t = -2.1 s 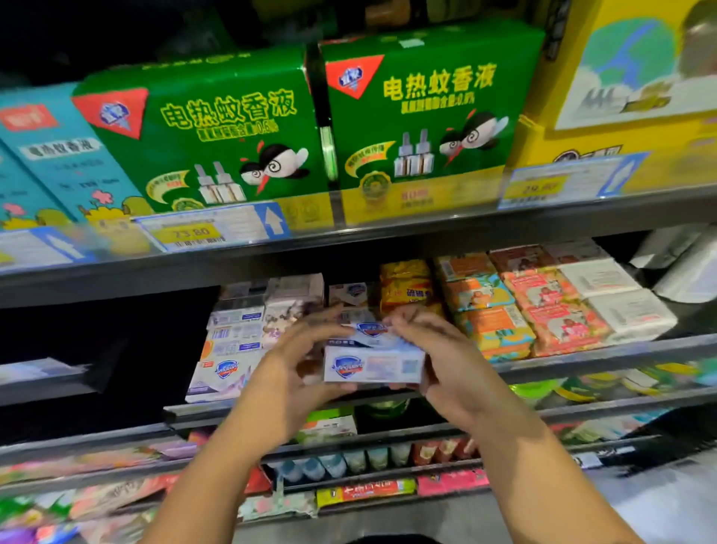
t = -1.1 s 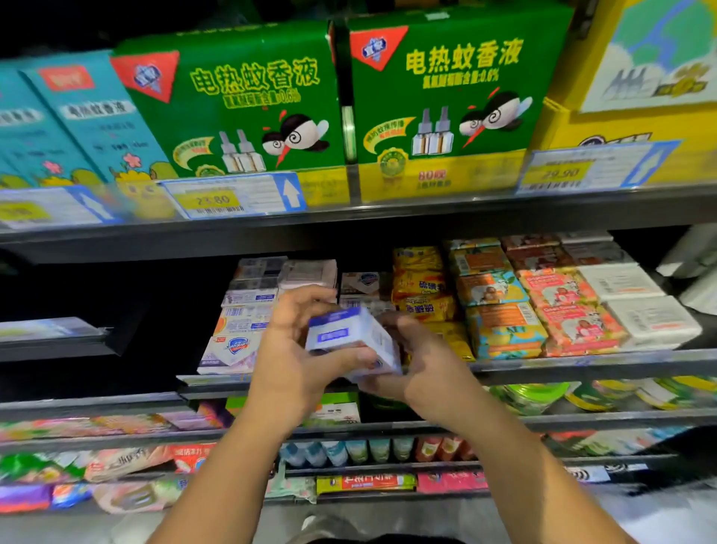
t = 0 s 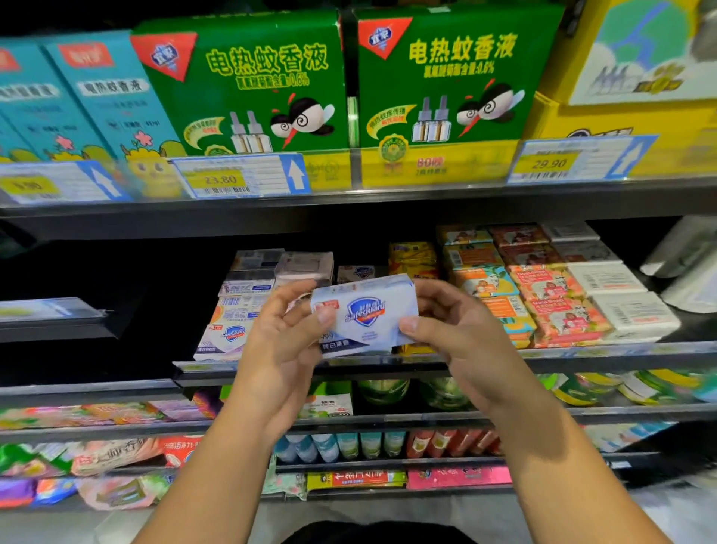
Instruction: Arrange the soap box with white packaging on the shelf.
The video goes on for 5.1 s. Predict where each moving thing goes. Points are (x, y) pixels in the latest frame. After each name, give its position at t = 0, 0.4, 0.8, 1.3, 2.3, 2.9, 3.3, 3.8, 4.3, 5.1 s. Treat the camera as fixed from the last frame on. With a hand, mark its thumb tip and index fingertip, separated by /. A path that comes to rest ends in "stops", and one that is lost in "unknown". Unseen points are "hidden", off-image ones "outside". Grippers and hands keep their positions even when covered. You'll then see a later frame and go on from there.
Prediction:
white and blue Safeguard soap box: (364, 314) (346, 337) (275, 310) (228, 298) (250, 252) stops
white and orange Safeguard soap box: (356, 273) (356, 273) (356, 273) (356, 273) (356, 273) (356, 273) (356, 273) (354, 269) (349, 272) (387, 355)
left hand: (345, 315)/(322, 288) (317, 306)/(314, 306) (249, 303)/(252, 283) (221, 321)/(211, 283) (240, 259)/(241, 243) (248, 272)/(258, 254) (328, 299)/(316, 268) (330, 301)/(315, 267) (324, 295)/(320, 268) (346, 339)/(367, 284)
right hand: (395, 323)/(398, 292) (371, 326)/(375, 331) (317, 276)/(307, 284) (273, 278)/(267, 273) (254, 298)/(277, 256) (300, 267)/(310, 280) (362, 293)/(368, 263) (363, 303)/(359, 257) (356, 283)/(358, 254) (406, 333)/(404, 327)

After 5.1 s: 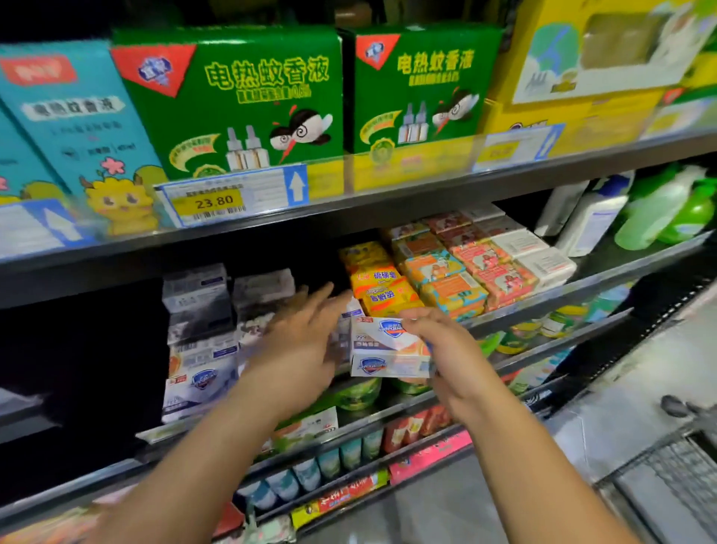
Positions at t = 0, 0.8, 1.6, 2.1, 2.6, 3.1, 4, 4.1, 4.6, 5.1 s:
white and orange Safeguard soap box: (390, 348) (439, 345) (450, 310) (418, 317) (407, 312) (402, 317) (393, 297) (384, 295) (338, 329) (237, 345)
left hand: (341, 345)/(350, 287) (408, 404)/(407, 342) (404, 336)/(378, 300) (395, 353)/(375, 313) (383, 362)/(370, 309) (404, 332)/(361, 290) (383, 347)/(328, 296) (372, 332)/(318, 289) (295, 316)/(298, 315) (230, 357)/(206, 340)
right hand: (400, 322)/(395, 318) (422, 321)/(423, 317) (452, 326)/(411, 308) (420, 311)/(392, 305) (400, 303)/(395, 295) (392, 363)/(388, 318) (407, 323)/(402, 272) (403, 318)/(399, 276) (356, 327)/(353, 333) (278, 309)/(267, 319)

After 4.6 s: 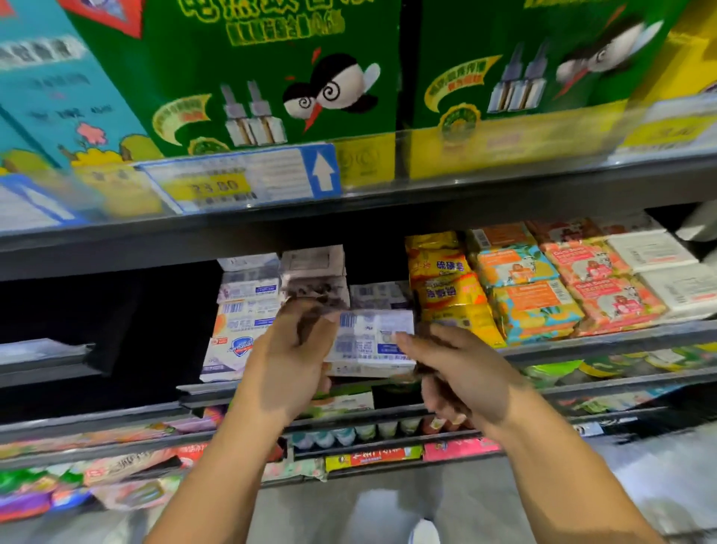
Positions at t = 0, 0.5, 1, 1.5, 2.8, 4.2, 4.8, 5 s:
white and orange Safeguard soap box: (370, 342) (275, 336) (243, 316) (255, 286) (242, 273) stops
white and purple Safeguard soap box: (379, 295) (379, 295) (379, 295) (379, 295) (361, 307) (404, 319) (441, 370) (421, 347)
left hand: (329, 310)/(334, 307) (251, 347)/(229, 324) (226, 336)/(222, 302) (234, 299)/(248, 276) (343, 333)/(341, 308) (346, 324)/(331, 284) (416, 390)/(434, 342) (411, 357)/(395, 315)
right hand: (396, 337)/(393, 341) (308, 303)/(297, 310) (277, 293)/(273, 287) (263, 313)/(295, 270) (379, 339)/(366, 267) (397, 319)/(426, 301) (454, 317)/(441, 331) (476, 312)/(433, 322)

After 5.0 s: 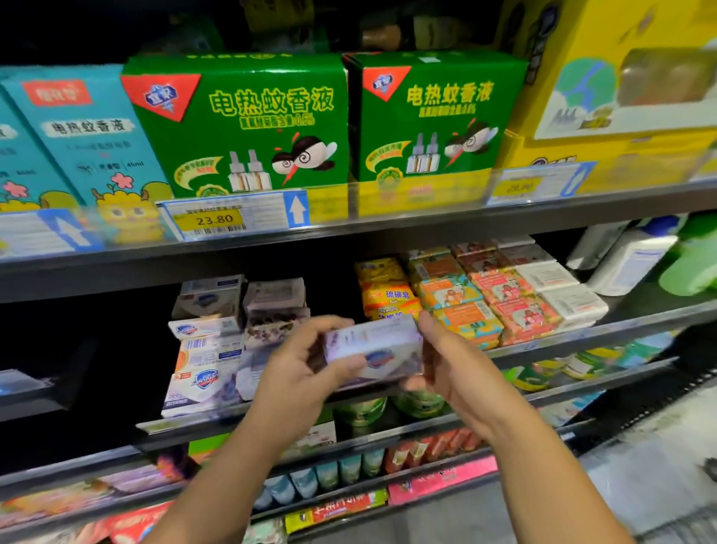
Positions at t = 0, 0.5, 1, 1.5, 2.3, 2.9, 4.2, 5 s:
white and purple Safeguard soap box: (374, 349) (402, 340) (421, 347) (421, 357) (419, 346) (410, 356) (368, 335) (212, 341)
left hand: (367, 359)/(353, 326) (392, 365)/(389, 324) (408, 402)/(407, 339) (407, 383)/(392, 328) (404, 370)/(385, 324) (421, 365)/(392, 308) (352, 325)/(341, 310) (207, 363)/(186, 320)
right hand: (415, 318)/(384, 333) (412, 325)/(402, 310) (429, 323)/(425, 316) (423, 335)/(426, 302) (461, 373)/(420, 336) (428, 393)/(420, 343) (392, 307)/(386, 304) (269, 321)/(262, 307)

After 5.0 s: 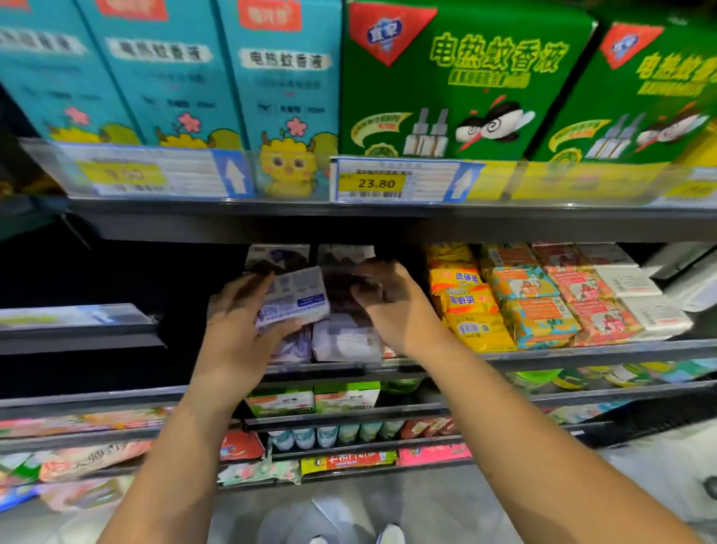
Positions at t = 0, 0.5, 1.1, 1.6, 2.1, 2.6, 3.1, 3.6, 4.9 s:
white and purple Safeguard soap box: (291, 298) (279, 298) (287, 296) (275, 297) stops
white and orange Safeguard soap box: hidden (410, 341) (410, 341) (408, 342) (404, 335) (471, 331) (478, 356) (431, 347) (338, 388)
left hand: (289, 320)/(270, 275) (272, 320)/(273, 290) (296, 306)/(295, 279) (387, 304)/(386, 273) (378, 296)/(384, 271) (387, 304)/(383, 269) (433, 372)/(460, 321) (414, 327)/(395, 286) (326, 405)/(327, 346)
right hand: (355, 288)/(350, 273) (330, 308)/(341, 272) (387, 286)/(387, 269) (411, 341)/(404, 298) (416, 342)/(407, 304) (476, 323)/(506, 288) (482, 334)/(479, 331) (443, 343)/(436, 307) (379, 351)/(370, 344)

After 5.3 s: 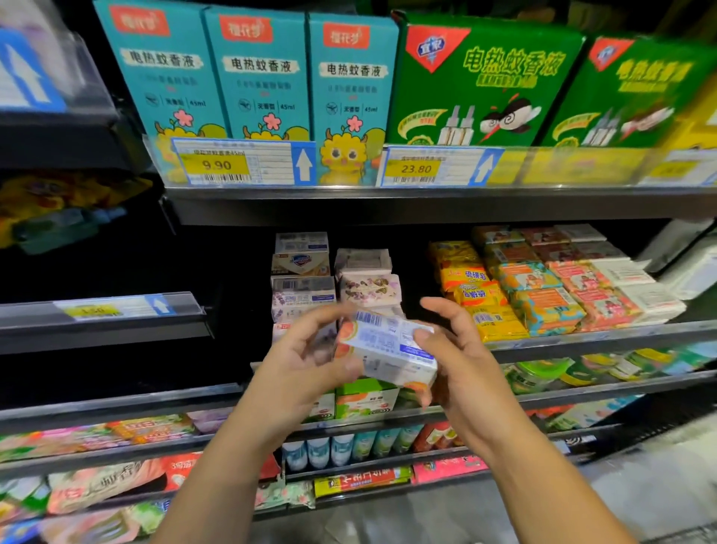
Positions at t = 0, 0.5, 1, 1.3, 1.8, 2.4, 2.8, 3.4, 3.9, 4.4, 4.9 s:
white and purple Safeguard soap box: (303, 295) (303, 295) (303, 295) (303, 295) (303, 295) (303, 295) (303, 295) (303, 295) (303, 295) (309, 298) (278, 310)
white and orange Safeguard soap box: (388, 349) (384, 338) (428, 324) (426, 327) (437, 305) (436, 299) (458, 288) (433, 320) (427, 329) (433, 334) hidden
left hand: (363, 370)/(357, 313) (389, 357)/(355, 300) (417, 340)/(389, 280) (442, 365)/(416, 312) (402, 301)/(386, 289) (400, 296)/(397, 288) (418, 303)/(422, 286) (394, 299)/(388, 269) (395, 296)/(386, 269) (314, 320)/(306, 286) (286, 322)/(250, 302)
right hand: (416, 333)/(415, 312) (393, 378)/(396, 342) (432, 355)/(441, 308) (433, 349)/(438, 292) (463, 314)/(450, 284) (452, 288)/(441, 280) (459, 306)/(457, 267) (436, 325)/(431, 289) (421, 308)/(412, 310) (359, 284)/(362, 268) (311, 286)/(303, 252)

